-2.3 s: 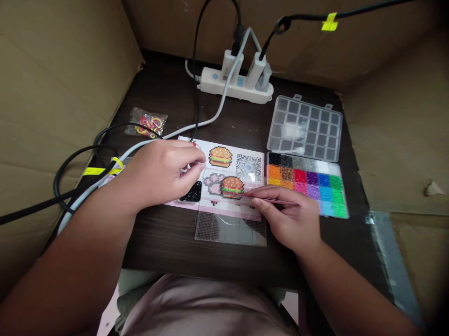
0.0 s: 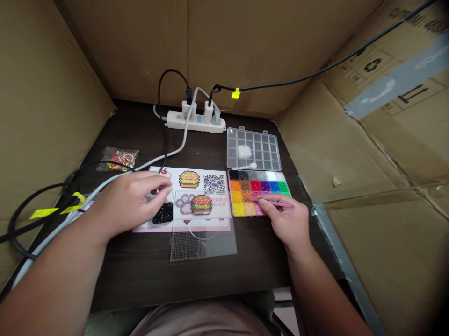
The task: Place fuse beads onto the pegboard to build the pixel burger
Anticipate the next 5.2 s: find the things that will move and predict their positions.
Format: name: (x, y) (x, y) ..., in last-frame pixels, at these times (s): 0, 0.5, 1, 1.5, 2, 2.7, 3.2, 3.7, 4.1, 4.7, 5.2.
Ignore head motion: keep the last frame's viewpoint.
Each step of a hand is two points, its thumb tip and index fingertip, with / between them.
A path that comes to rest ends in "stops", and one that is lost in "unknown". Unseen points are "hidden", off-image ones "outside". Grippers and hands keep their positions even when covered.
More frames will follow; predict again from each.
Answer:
pink tweezers: (272, 201) (270, 201) (270, 201) (272, 200) (243, 201) (219, 208) (214, 210) stops
right hand: (259, 198)/(259, 198) (258, 198)/(257, 198) (257, 198)/(257, 197) (260, 198)/(260, 197) (233, 201)/(231, 203) (211, 210)/(208, 213) (206, 212)/(202, 215) stops

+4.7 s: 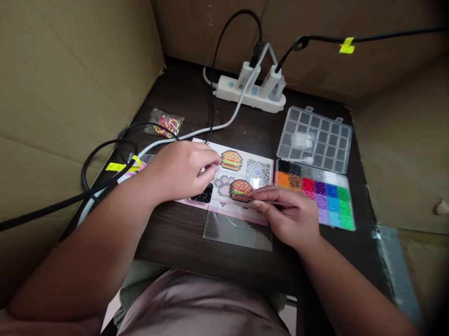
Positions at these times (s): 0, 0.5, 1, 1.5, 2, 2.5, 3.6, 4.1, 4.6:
left hand: (216, 166)/(218, 169) (215, 166)/(218, 168) (215, 166)/(218, 168) (214, 166)/(218, 169) (213, 168)/(218, 167) (227, 197)/(234, 193) (229, 206)/(232, 198) unknown

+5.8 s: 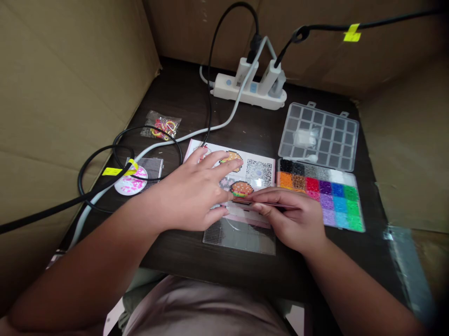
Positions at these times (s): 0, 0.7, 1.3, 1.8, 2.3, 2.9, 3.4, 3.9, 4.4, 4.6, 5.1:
pink tweezers: (267, 204) (267, 204) (296, 200) (344, 188) (353, 191) (347, 184) (390, 189) (345, 207) (341, 210) stops
left hand: (226, 210)/(229, 200) (226, 209)/(228, 200) (221, 187)/(233, 180) (209, 147)/(213, 142) (212, 179)/(214, 172) (197, 174)/(205, 167) (202, 176)/(206, 170) (205, 179)/(205, 172) stops
right hand: (255, 202)/(252, 204) (254, 202)/(251, 204) (276, 196)/(275, 195) (331, 191)/(324, 179) (358, 187)/(339, 177) (349, 183)/(337, 177) (377, 180)/(361, 175) (329, 202)/(323, 198) (325, 203)/(319, 200) stops

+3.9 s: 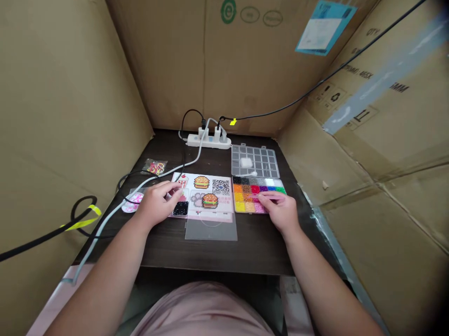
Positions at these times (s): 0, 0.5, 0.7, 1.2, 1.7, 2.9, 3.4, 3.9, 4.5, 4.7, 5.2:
pink tweezers: (267, 196) (266, 198) (265, 198) (265, 197) (268, 195) (222, 201) stops
right hand: (257, 194)/(258, 195) (256, 195)/(256, 196) (255, 196)/(256, 196) (255, 196)/(256, 196) (257, 193)/(257, 193) (213, 200)/(212, 202) stops

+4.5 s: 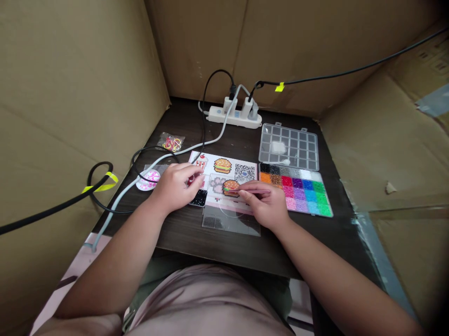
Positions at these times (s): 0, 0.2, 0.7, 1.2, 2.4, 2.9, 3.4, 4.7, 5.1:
pink tweezers: (250, 192) (250, 192) (249, 193) (249, 192) (297, 176) (298, 193) (294, 193) (252, 194) (251, 194)
right hand: (239, 189)/(237, 191) (239, 189)/(237, 191) (238, 190)/(237, 191) (239, 190)/(237, 191) (283, 175)/(281, 174) (285, 188)/(284, 189) (282, 189)/(281, 189) (243, 190)/(240, 191) (242, 191)/(239, 192)

